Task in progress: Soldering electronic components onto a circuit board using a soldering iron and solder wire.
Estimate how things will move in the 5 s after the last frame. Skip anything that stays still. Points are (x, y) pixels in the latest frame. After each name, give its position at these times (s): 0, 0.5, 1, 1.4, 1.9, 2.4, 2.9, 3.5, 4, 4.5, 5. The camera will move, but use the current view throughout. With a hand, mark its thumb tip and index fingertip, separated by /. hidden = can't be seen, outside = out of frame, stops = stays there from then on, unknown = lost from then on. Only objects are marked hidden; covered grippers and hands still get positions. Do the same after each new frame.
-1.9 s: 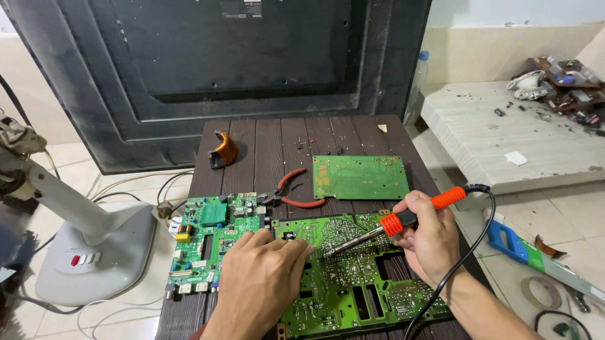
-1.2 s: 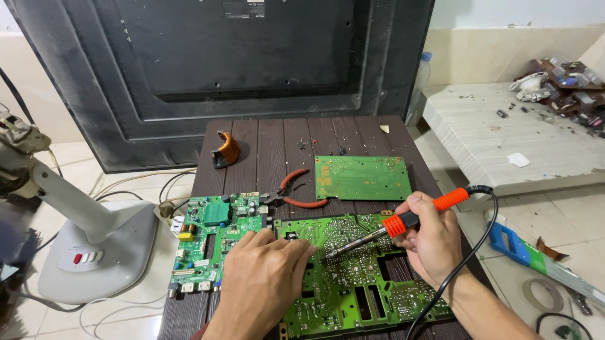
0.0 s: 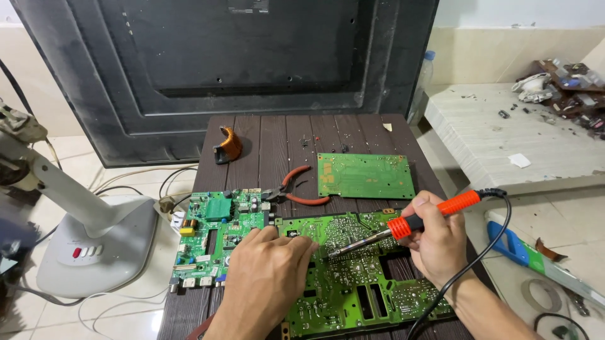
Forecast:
left hand: (316, 247)/(303, 254) (316, 246)/(303, 251) (319, 247)/(305, 254) (322, 247)/(308, 254) (323, 246)/(308, 257) (323, 250)/(310, 258) (323, 252)/(305, 263) (339, 241)/(322, 252) stops

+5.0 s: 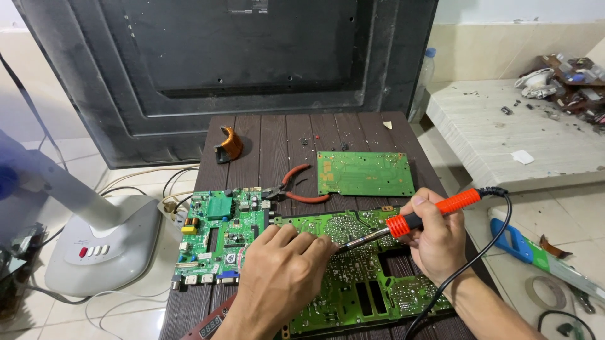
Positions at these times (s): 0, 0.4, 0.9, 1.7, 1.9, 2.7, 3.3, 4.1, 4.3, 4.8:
left hand: (334, 240)/(319, 252) (330, 239)/(313, 250) (322, 239)/(307, 254) (311, 251)/(307, 247) (311, 252)/(305, 253) (312, 249)/(301, 252) stops
right hand: (417, 199)/(411, 221) (426, 203)/(415, 218) (426, 212)/(415, 220) (431, 208)/(418, 218) (431, 208)/(419, 219) (429, 208)/(419, 220) (426, 208)/(417, 219) (424, 208)/(415, 221) (422, 208)/(415, 222) (427, 206)/(419, 218)

